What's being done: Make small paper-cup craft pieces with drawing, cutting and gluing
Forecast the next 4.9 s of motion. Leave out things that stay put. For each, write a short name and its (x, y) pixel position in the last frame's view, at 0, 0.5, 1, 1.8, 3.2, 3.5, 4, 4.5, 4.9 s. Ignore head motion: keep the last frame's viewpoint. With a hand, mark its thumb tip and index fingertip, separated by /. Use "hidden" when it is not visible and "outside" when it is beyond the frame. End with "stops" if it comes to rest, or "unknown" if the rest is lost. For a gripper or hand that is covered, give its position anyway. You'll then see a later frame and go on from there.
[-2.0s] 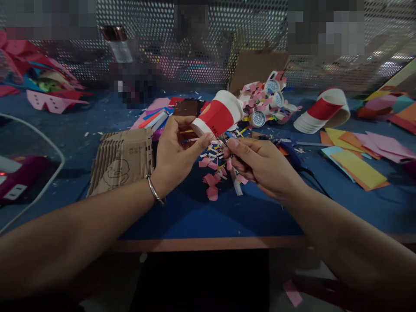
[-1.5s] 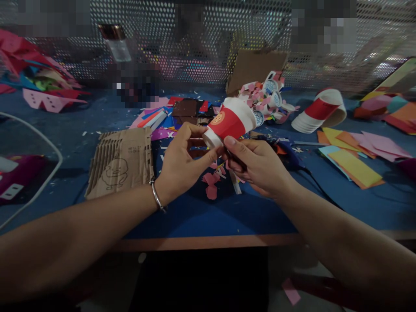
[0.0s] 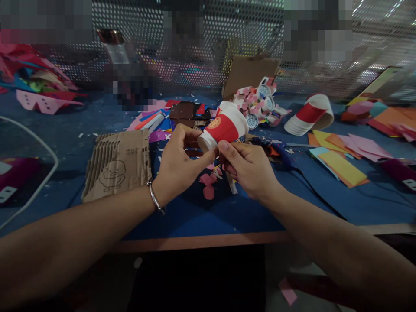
red and white paper cup: (223, 127) (224, 127) (236, 126) (238, 125) (336, 92) hidden hidden hidden hidden
red and white paper cup: hidden hidden (222, 115) (222, 115) (222, 115) (222, 115) (220, 116) (206, 124) (207, 129)
small dark snips: (220, 156) hidden hidden (254, 127) (355, 58) (329, 76) (235, 105) (214, 141) (219, 139)
shallow white paper cup base: hidden hidden (194, 141) (187, 154) (186, 154) (186, 155) (186, 154) (186, 163) (186, 163)
left hand: (219, 151)/(199, 138) (218, 153)/(201, 142) (201, 149)/(193, 138) (200, 156)/(196, 155) (200, 156)/(201, 154) (199, 156)/(200, 154) (200, 155)/(201, 153) (189, 124)/(199, 124) (200, 129)/(199, 134)
right hand: (215, 140)/(227, 166) (215, 140)/(228, 166) (234, 124)/(243, 147) (241, 133)/(248, 130) (345, 79)/(347, 82) (326, 94)/(329, 90) (229, 116)/(228, 108) (215, 140)/(206, 137) (210, 156)/(198, 159)

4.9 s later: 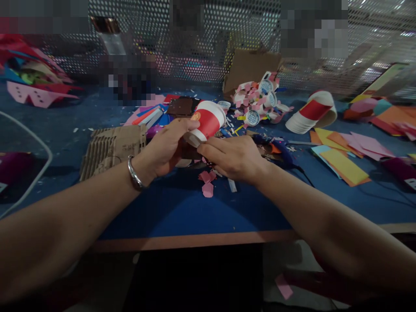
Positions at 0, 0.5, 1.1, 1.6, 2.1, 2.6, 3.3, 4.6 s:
red and white paper cup: (206, 122) (205, 115) (212, 104) (209, 106) (205, 112) (214, 122) (216, 121) (221, 116)
small dark snips: (219, 135) (227, 131) (216, 133) (215, 137) (212, 140) (218, 148) (218, 149) hidden
left hand: (200, 124)/(199, 130) (192, 117)/(196, 122) (209, 125)/(196, 110) (211, 133)/(187, 110) (210, 139)/(184, 122) (215, 146)/(195, 127) (218, 141)/(194, 127) (216, 134)/(197, 127)
right hand: (210, 153)/(197, 156) (208, 137)/(222, 139) (212, 129)/(216, 147) (211, 127)/(214, 151) (208, 130)/(212, 152) (205, 128)/(218, 156) (211, 126)/(220, 154) (209, 131)/(220, 160)

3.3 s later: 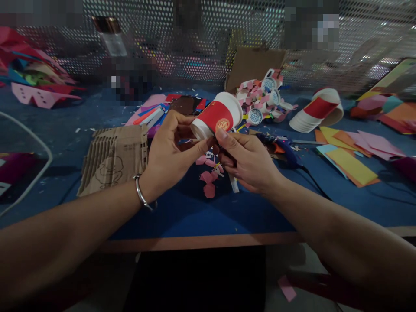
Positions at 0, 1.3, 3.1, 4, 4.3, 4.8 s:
red and white paper cup: (218, 118) (219, 113) (225, 110) (222, 111) (224, 108) (220, 109)
right hand: (212, 124)/(222, 154) (210, 130)/(221, 160) (215, 133)/(224, 158) (214, 136)/(229, 160) (213, 131)/(227, 157) (210, 129)/(221, 155)

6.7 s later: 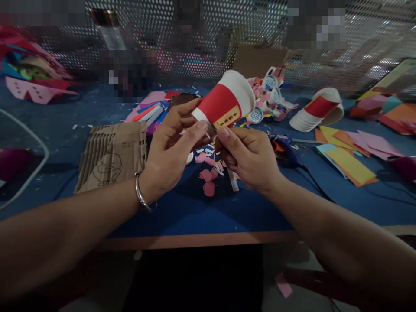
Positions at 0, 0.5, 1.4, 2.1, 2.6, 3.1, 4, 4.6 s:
left hand: (210, 123)/(204, 104) (215, 138)/(208, 108) (214, 134)/(200, 111) (219, 142)/(205, 113) (220, 138)/(204, 107) (222, 139)/(203, 117) (218, 133)/(205, 112) (212, 125)/(198, 105)

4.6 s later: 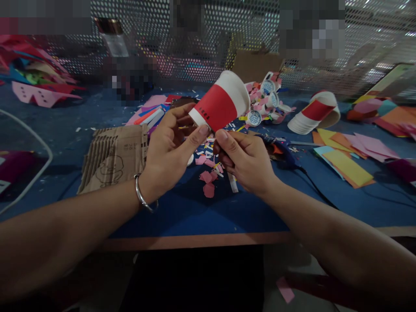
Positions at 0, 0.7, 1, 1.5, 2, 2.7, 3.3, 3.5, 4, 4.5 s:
red and white paper cup: (219, 105) (224, 111) (225, 111) (223, 112) (224, 112) (223, 113) stops
left hand: (211, 129)/(198, 109) (218, 135)/(207, 117) (218, 135)/(209, 117) (223, 144)/(208, 119) (224, 148)/(209, 118) (221, 140)/(208, 122) (222, 141)/(205, 122) (222, 141)/(205, 122) (219, 145)/(204, 120) (216, 143)/(205, 119)

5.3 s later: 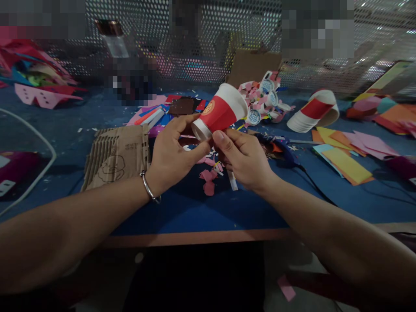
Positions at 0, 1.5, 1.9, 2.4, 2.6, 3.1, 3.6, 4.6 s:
red and white paper cup: (220, 113) (219, 110) (220, 111) (221, 109) (220, 108) (226, 118) (221, 114) (234, 108)
white paper cup base: hidden hidden hidden hidden hidden (204, 133) (182, 115) (194, 117)
left hand: (212, 143)/(206, 120) (208, 144)/(207, 111) (209, 143)/(210, 110) (212, 145)/(211, 113) (210, 146)/(211, 110) (210, 147)/(214, 114) (187, 116)/(181, 105) (205, 130)/(191, 104)
right hand: (211, 130)/(223, 153) (214, 128)/(219, 152) (216, 125)/(218, 151) (214, 126)/(220, 150) (213, 126)/(221, 151) (215, 124)/(222, 151) (233, 110)/(244, 126) (248, 100)/(248, 95)

